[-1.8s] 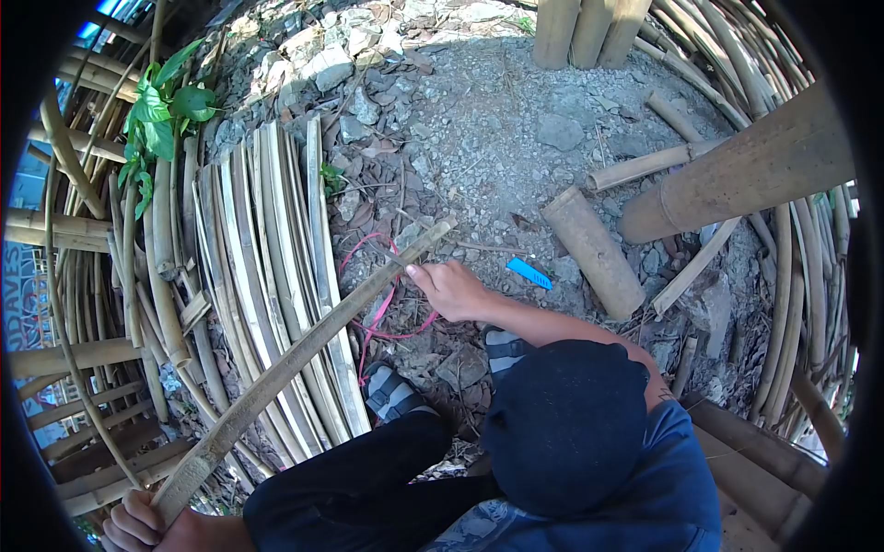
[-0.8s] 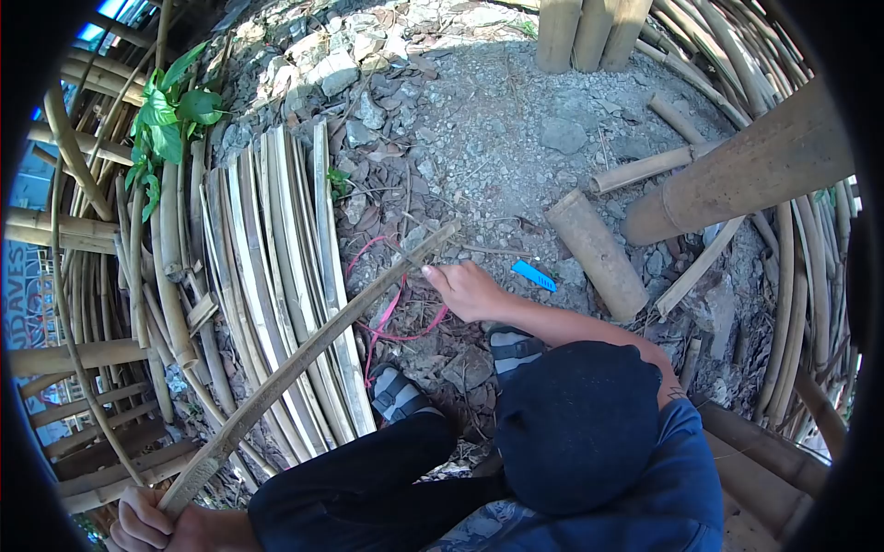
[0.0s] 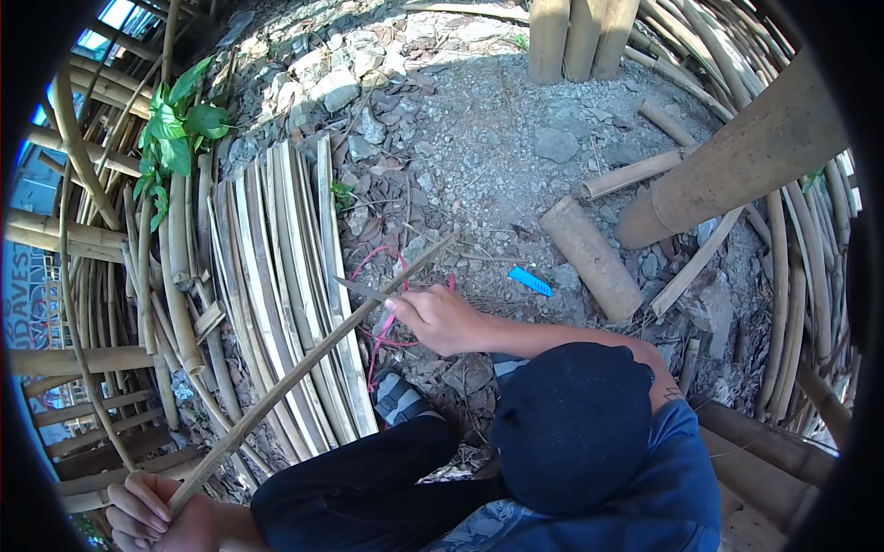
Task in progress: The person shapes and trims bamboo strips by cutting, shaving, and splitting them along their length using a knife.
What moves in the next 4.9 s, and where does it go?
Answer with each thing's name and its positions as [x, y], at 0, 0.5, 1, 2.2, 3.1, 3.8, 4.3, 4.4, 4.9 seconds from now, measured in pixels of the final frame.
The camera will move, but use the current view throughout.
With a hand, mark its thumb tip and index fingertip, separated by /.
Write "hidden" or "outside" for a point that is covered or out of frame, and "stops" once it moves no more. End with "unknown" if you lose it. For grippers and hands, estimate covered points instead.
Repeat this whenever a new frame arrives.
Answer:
long flat bamboo strip: [287, 382] [284, 387] [288, 369] [282, 366] [273, 378] [272, 376] [270, 378] [270, 378] [269, 386]
knife with green handle: [381, 297] [466, 251] [450, 248] [463, 227] [461, 224] [464, 208] [449, 228] [449, 242] [438, 240]
left hand: outside/[153, 545] outside/[160, 546] [127, 546]/[149, 529] [118, 531]/[141, 517] [123, 541]/[141, 520] [118, 535]/[139, 518] [119, 536]/[140, 517] [119, 537]/[140, 518] [123, 547]/[144, 524]
right hand: [395, 298]/[415, 321] [461, 253]/[476, 277] [455, 252]/[465, 273] [465, 227]/[472, 253] [452, 233]/[453, 224] [451, 210]/[451, 209] [458, 228]/[466, 230] [454, 241]/[458, 253] [445, 237]/[455, 259]

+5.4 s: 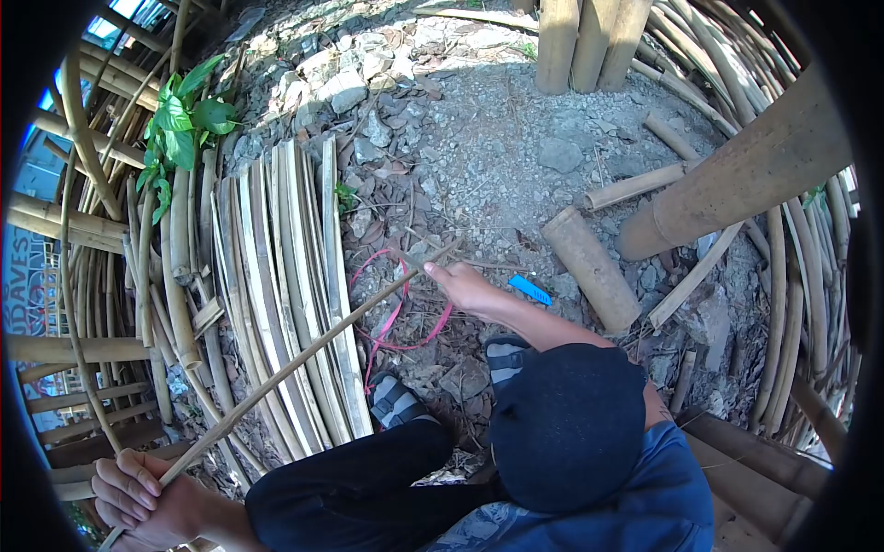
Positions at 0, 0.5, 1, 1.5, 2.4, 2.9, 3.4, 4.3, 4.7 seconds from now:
long flat bamboo strip: [274, 382] [270, 392] [270, 389] [269, 393] [242, 424] [162, 507] [137, 518] [171, 538] [177, 550]
knife with green handle: [421, 264] [440, 255] [432, 265] [460, 254] [392, 288] [372, 292] [362, 302] [372, 315] [388, 303]
right hand: [434, 263]/[451, 293] [452, 260]/[458, 282] [440, 268]/[446, 292] [461, 255]/[461, 277] [409, 287]/[424, 324] [386, 294]/[406, 332] [380, 304]/[406, 332] [379, 313]/[395, 359] [401, 309]/[414, 340]

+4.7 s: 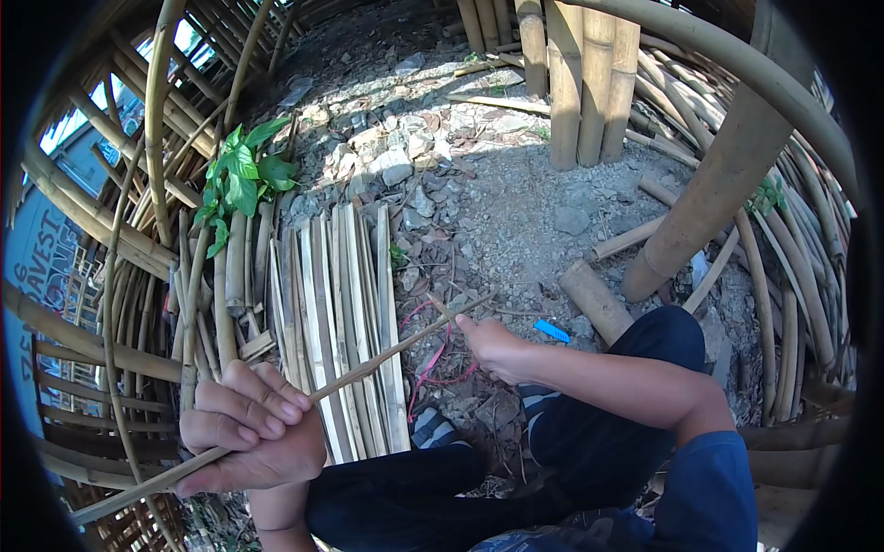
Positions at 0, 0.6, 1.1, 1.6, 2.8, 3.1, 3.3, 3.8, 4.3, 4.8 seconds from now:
long flat bamboo strip: [320, 393] [308, 397] [297, 391] [290, 391] [268, 368] [329, 327] [324, 325] [215, 316] [200, 326] [201, 341]
knife with green handle: [450, 315] [425, 331] [411, 335] [400, 328] [456, 296] [409, 439] [438, 429] [405, 361] [393, 381] [384, 330]
left hand: [174, 493]/[246, 441] [177, 489]/[241, 423] [170, 479]/[238, 417] [168, 473]/[227, 402] [143, 419]/[186, 354] [131, 376]/[177, 320] [133, 368]/[175, 314] [149, 300]/[163, 300] [147, 314]/[165, 298] [177, 317]/[165, 303]
right hand: [461, 317]/[467, 346] [437, 335]/[441, 370] [426, 336]/[435, 376] [416, 332]/[432, 374] [429, 314]/[445, 326] [410, 531]/[470, 390] [436, 506]/[483, 396] [412, 367]/[428, 366] [403, 387]/[418, 378] [400, 320]/[378, 354]

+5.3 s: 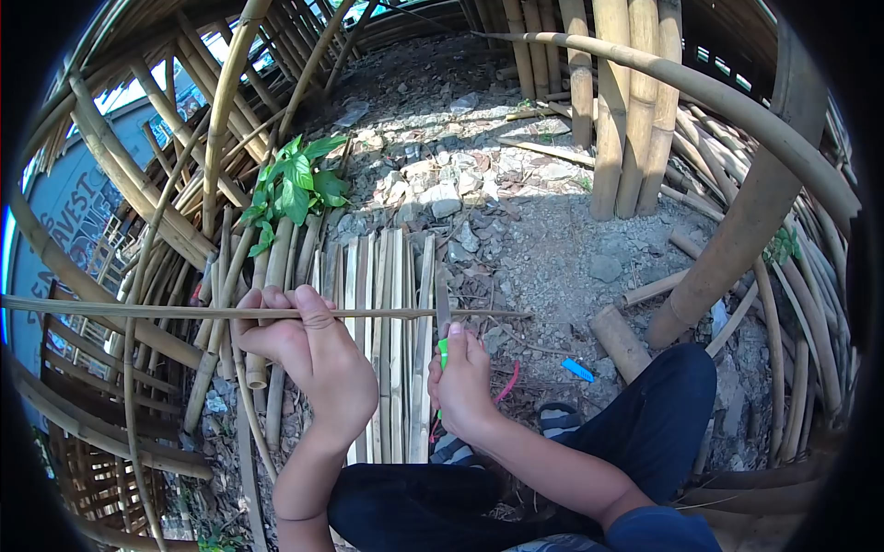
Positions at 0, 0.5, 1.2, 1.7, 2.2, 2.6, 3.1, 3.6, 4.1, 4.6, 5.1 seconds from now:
long flat bamboo strip: [297, 313] [307, 317] [337, 321] [368, 319] [402, 331] stops
knife with green handle: [443, 331] [440, 331] [451, 320] [517, 294] [515, 332] [513, 330] [496, 326] [513, 330] stops
left hand: [297, 291]/[267, 283] [304, 294]/[261, 290] [315, 303]/[258, 293] [294, 303]/[288, 285] [222, 359]/[273, 301] [210, 355]/[286, 316] [211, 330]/[282, 301] [211, 335]/[278, 307] stops
right hand: [454, 325]/[435, 347] [454, 324]/[437, 340] [456, 332]/[454, 357] [523, 301]/[511, 319] [520, 334]/[512, 344] [520, 331]/[515, 346] [501, 327]/[489, 347] [518, 331]/[509, 349] [512, 331]/[502, 351] [511, 338]/[500, 356] [513, 330]/[499, 352]

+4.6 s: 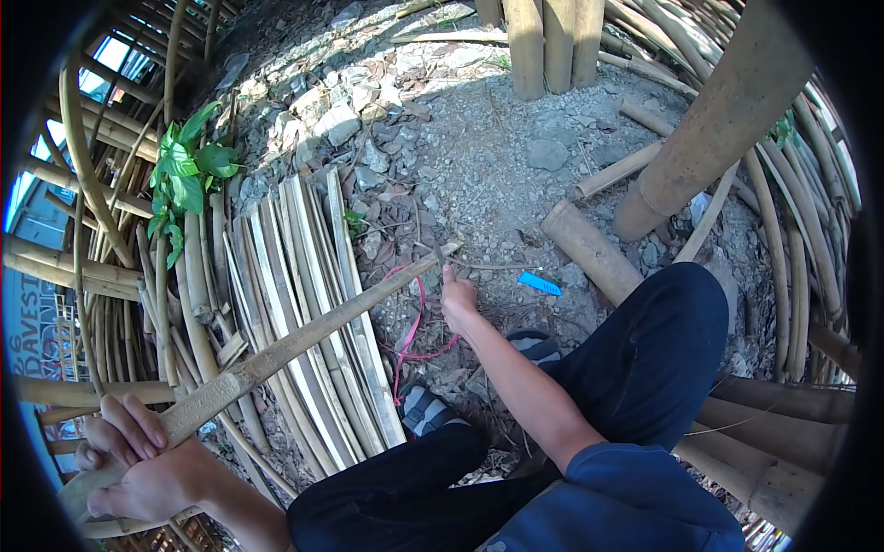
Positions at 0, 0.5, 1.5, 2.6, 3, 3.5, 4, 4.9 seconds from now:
long flat bamboo strip: [260, 367] [260, 364] [248, 371] [239, 379] [237, 378] [239, 372] [225, 390] [208, 419]
knife with green handle: [443, 264] [443, 258] [437, 264] [412, 283] [395, 302] [320, 345] [384, 304] [365, 322]
left hand: [95, 506]/[103, 455] [93, 499]/[103, 447] [97, 497]/[105, 448] [96, 500]/[98, 452] [96, 501]/[97, 449] [92, 490]/[98, 444] [101, 510]/[96, 454] [107, 523]/[96, 467]
right hand: [448, 269]/[441, 293] [446, 260]/[438, 288] [445, 267]/[440, 293] [418, 287]/[413, 315] [399, 301]/[395, 332] [338, 340]/[343, 376] [391, 306]/[384, 337] [375, 321]/[365, 353]

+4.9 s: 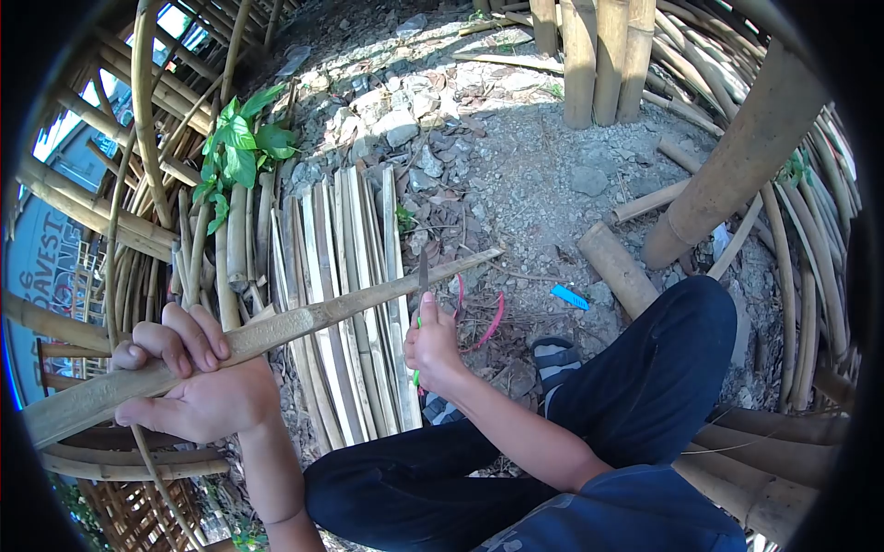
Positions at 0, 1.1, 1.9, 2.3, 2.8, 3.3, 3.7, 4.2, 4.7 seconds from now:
long flat bamboo strip: [290, 326] [271, 347] [274, 326] [237, 338] [140, 241] [297, 61] [376, 30] [369, 87] [357, 129]
knife with green handle: [423, 293] [412, 303] [358, 321] [456, 305] [410, 235] [434, 145] [435, 52] [487, 149] [437, 187]
left hand: [118, 421]/[139, 348] [122, 443]/[137, 361] [113, 422]/[133, 339] [114, 412]/[130, 338] [29, 242]/[69, 158] [165, 132]/[255, 73] [357, 258]/[429, 256] [368, 258]/[378, 268] [334, 235]/[363, 259]
right hand: [432, 294]/[417, 321] [418, 302]/[403, 336] [361, 331]/[354, 374] [469, 289]/[439, 317] [365, 278]/[420, 256] [353, 205]/[419, 201] [349, 97]/[430, 96] [493, 127]/[492, 172] [444, 189]/[462, 196]

